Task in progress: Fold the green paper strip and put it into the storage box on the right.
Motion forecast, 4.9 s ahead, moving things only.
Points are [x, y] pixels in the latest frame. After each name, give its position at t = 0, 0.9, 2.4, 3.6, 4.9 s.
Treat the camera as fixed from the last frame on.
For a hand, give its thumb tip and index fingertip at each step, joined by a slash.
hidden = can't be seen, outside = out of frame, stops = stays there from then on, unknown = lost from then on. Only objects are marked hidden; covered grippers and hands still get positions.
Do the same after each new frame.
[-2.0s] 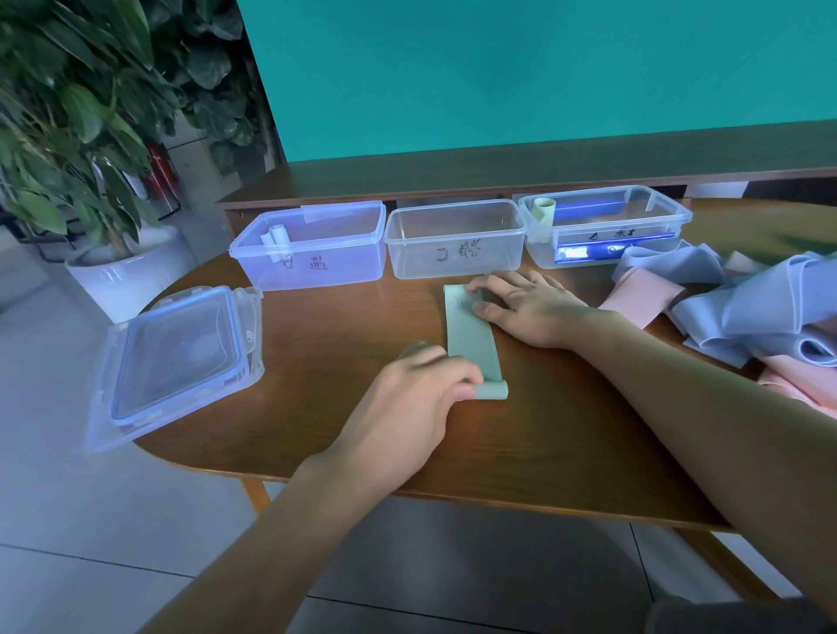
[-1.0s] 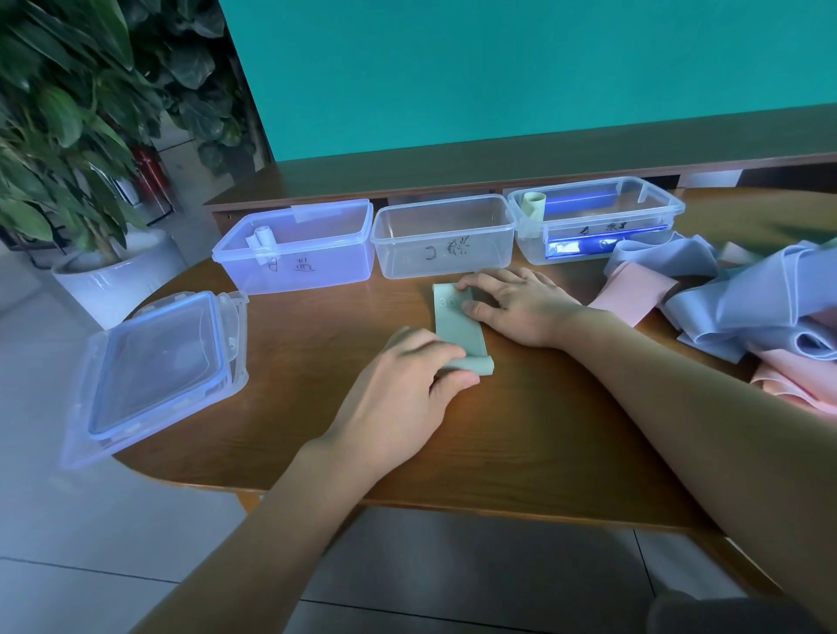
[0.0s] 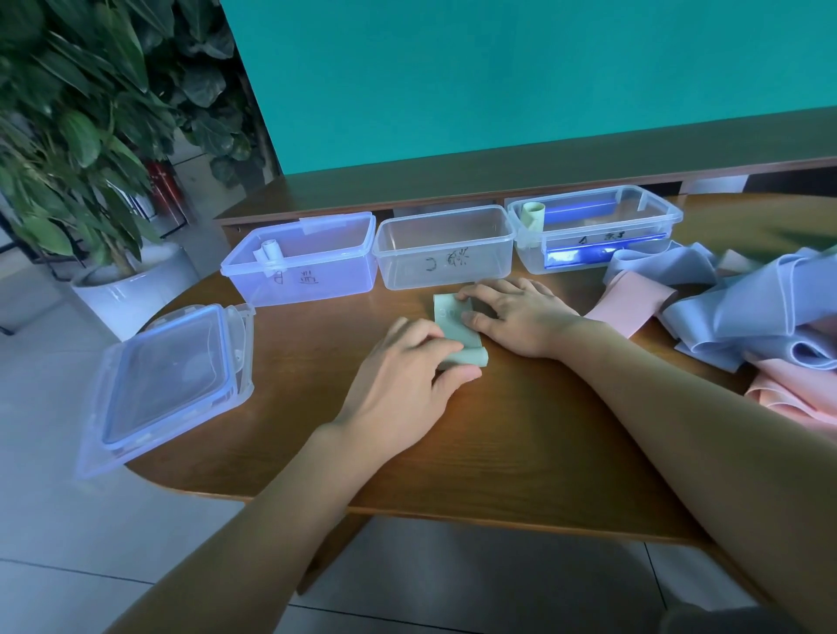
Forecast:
green paper strip: [459, 333] [461, 321] [461, 303] [454, 288] [578, 211]
left hand: [471, 361]/[457, 341] [462, 335]/[454, 318] [452, 310]/[450, 284] [449, 297]/[445, 268] [564, 227]/[568, 224]
right hand: [463, 311]/[457, 294] [480, 292]/[456, 294] [487, 278]/[460, 289] [459, 296]/[455, 268] [594, 220]/[585, 211]

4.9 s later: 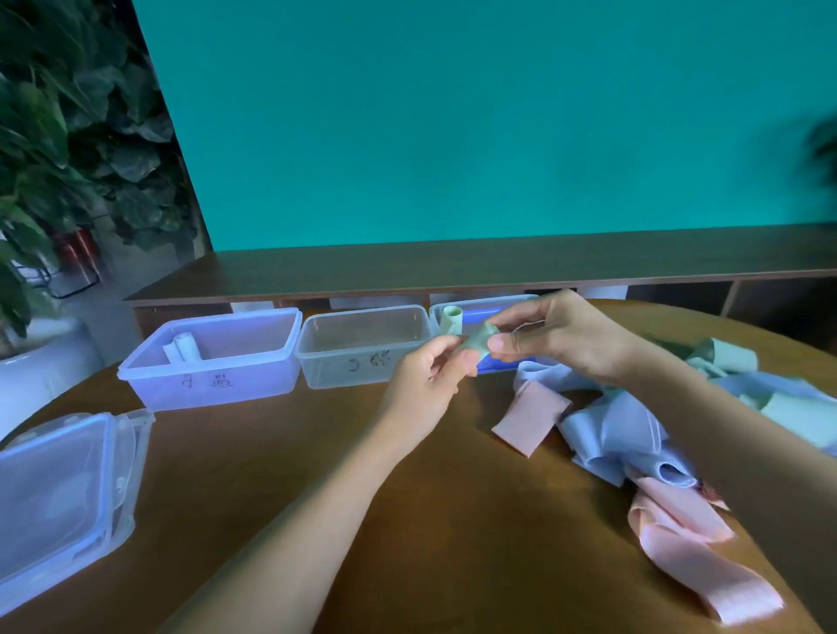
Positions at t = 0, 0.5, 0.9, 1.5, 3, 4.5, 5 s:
green paper strip: [480, 341] [488, 311] [473, 327] [469, 325] stops
green paper strip: [723, 357] [723, 357] [723, 357] [723, 357] [723, 357] [709, 371] [705, 304]
left hand: [471, 349]/[475, 344] [474, 343]/[460, 329] [477, 348]/[460, 326] [482, 352]/[461, 325] [478, 363]/[460, 341] [775, 368]/[786, 343] [792, 213]/[813, 185]
right hand: [495, 347]/[486, 338] [492, 306]/[499, 295] [474, 323]/[479, 309] [468, 321]/[472, 307] [538, 313]/[540, 308] [835, 398]/[830, 371] [823, 280]/outside

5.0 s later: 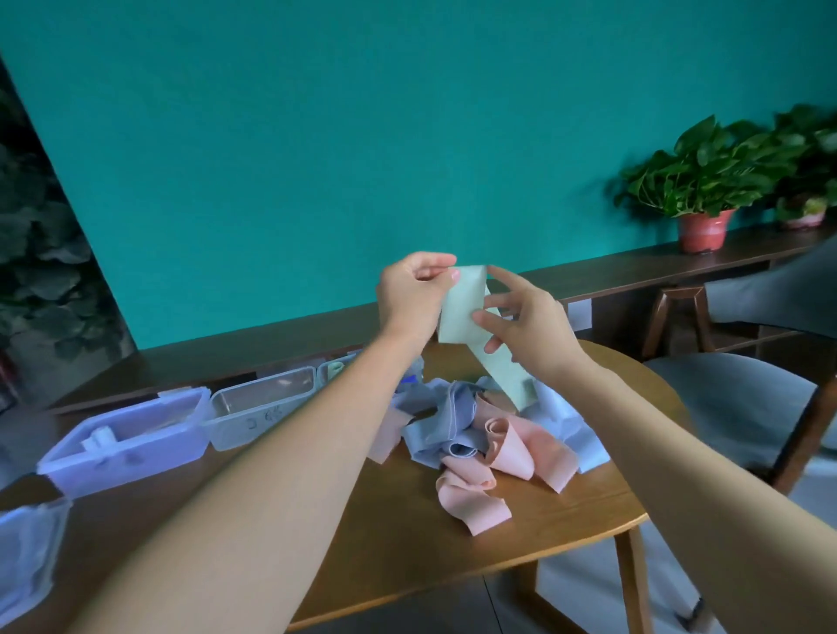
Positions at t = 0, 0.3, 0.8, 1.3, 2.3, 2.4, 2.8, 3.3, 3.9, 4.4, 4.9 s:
green paper strip: [479, 329] [413, 340] [313, 424] [178, 492] [286, 534] [293, 549] [291, 531] [263, 526] [239, 530] stops
left hand: [453, 276]/[453, 261] [386, 243]/[384, 229] [221, 348]/[213, 296] [113, 395]/[118, 394] [246, 446]/[248, 443] [246, 449]/[247, 444] [243, 443]/[245, 436] [232, 501]/[235, 481] [241, 628]/[233, 617] [241, 606]/[238, 610] [248, 596]/[231, 608]
right hand: [475, 310]/[489, 266] [409, 277]/[428, 233] [250, 294]/[270, 283] [130, 419]/[149, 393] [267, 446]/[272, 439] [267, 445]/[272, 438] [275, 435]/[279, 424] [265, 488]/[264, 484] [257, 622]/[263, 605] [261, 612]/[268, 605] [264, 596]/[279, 593]

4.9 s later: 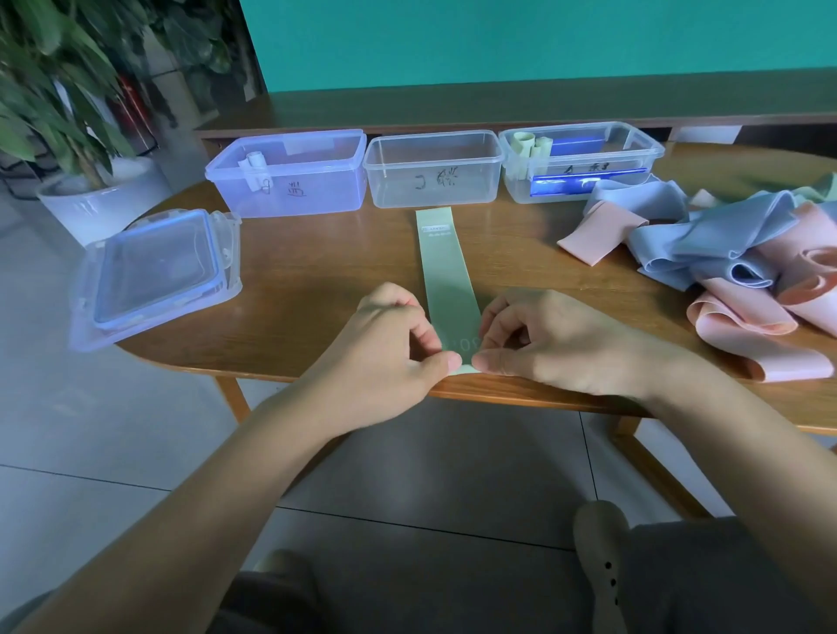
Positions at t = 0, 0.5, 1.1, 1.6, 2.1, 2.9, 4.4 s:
left hand: [458, 356]/[438, 361] [448, 358]/[458, 359] [457, 364]/[448, 366] [455, 350]/[446, 353] [445, 343]/[452, 349] [460, 351]/[446, 347] [457, 327]/[454, 328]
right hand: [473, 362]/[489, 364] [479, 363]/[471, 361] [479, 364]/[478, 363] [474, 346]/[493, 351] [474, 344]/[492, 339] [482, 349]/[472, 346] [480, 330]/[477, 339]

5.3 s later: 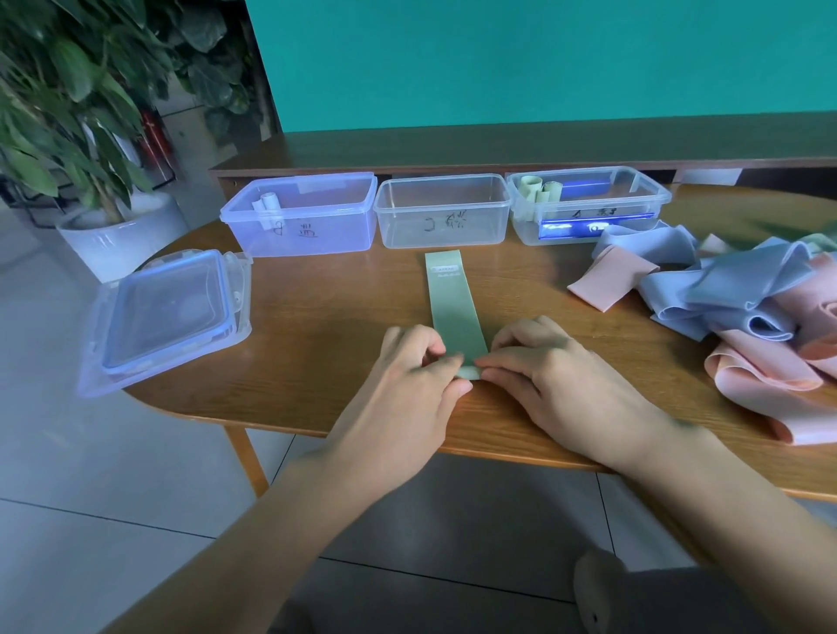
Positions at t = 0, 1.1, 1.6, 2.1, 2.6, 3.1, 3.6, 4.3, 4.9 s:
left hand: [461, 381]/[455, 352] [457, 369]/[465, 360] [450, 365]/[458, 351] [453, 363]/[448, 348] [442, 343]/[446, 334] [456, 367]/[457, 361] [452, 351]/[451, 330] [453, 347]/[450, 313] [448, 356]/[446, 348]
right hand: [487, 373]/[477, 368] [482, 385]/[474, 345] [485, 374]/[475, 355] [478, 354]/[480, 358] [477, 356]/[471, 339] [482, 367]/[474, 355] [483, 352]/[463, 339] [475, 346]/[463, 321] [474, 357]/[463, 342]

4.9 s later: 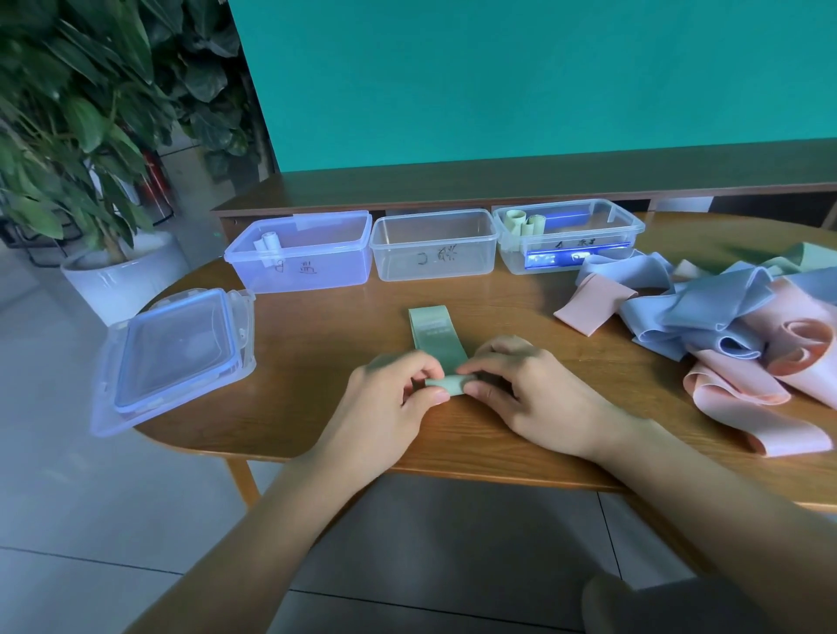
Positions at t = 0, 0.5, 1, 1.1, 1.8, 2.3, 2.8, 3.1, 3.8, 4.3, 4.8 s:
green paper strip: [441, 350] [437, 346] [445, 352] [446, 355] [446, 351] [444, 348] [444, 350] [448, 348] [447, 338] [451, 333] [447, 328]
left hand: [443, 384]/[442, 377] [438, 369]/[434, 351] [437, 380]/[442, 366] [435, 384]/[440, 370] [425, 362]/[437, 356] [443, 367]/[448, 343] [439, 372]/[448, 347] [436, 358]/[447, 336] [446, 345]/[445, 320] [444, 329]/[441, 321] [448, 324]/[440, 307]
right hand: [468, 384]/[457, 370] [462, 377]/[454, 359] [468, 340]/[453, 334] [457, 342]/[440, 336] [449, 330]/[431, 316] [448, 330]/[429, 315] [448, 330]/[430, 315] [449, 330]/[430, 314] [453, 301]/[432, 312] [453, 298]/[431, 312] [458, 286]/[434, 308]

